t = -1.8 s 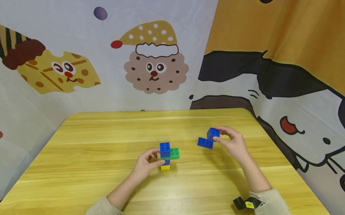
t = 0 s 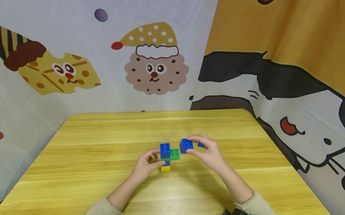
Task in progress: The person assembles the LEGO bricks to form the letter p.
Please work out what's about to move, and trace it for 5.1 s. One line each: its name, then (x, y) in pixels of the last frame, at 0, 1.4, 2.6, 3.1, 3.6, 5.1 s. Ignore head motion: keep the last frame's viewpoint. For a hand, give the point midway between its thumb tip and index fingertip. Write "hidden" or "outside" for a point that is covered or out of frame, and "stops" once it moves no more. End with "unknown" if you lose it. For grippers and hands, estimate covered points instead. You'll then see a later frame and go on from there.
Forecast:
blue square brick: (186, 146) (180, 149) stops
right hand: (188, 146) (180, 148) (185, 145) (196, 137) (201, 135) (205, 143)

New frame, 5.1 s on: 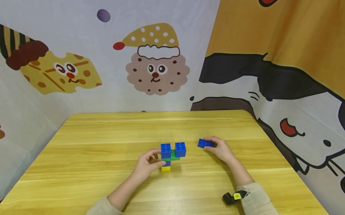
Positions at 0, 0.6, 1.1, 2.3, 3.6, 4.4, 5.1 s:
long flat blue brick: (205, 143) (205, 143) (204, 140) (200, 136) (178, 138) (173, 142) (171, 144)
right hand: (205, 143) (205, 142) (203, 139) (200, 136) (177, 139) (170, 143) (168, 146)

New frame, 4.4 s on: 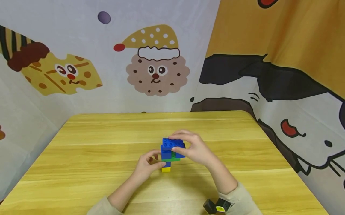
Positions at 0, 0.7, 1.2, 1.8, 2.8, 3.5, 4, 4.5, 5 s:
blue square brick: (181, 153) (181, 153) (181, 153) (181, 153) (181, 152) (181, 149) (181, 142) stops
long flat blue brick: (173, 144) (171, 146) (171, 146) (171, 145) (172, 146) (171, 140) (172, 133) stops
yellow, blue and green brick stack: (168, 159) (168, 159) (168, 159) (167, 159) (168, 159) (168, 157) (168, 153) (171, 151) (171, 152)
left hand: (165, 159) (165, 159) (165, 159) (165, 159) (165, 159) (165, 156) (166, 150) (168, 145) (169, 144)
right hand: (170, 144) (168, 147) (169, 147) (169, 147) (183, 149) (183, 143) (182, 135) stops

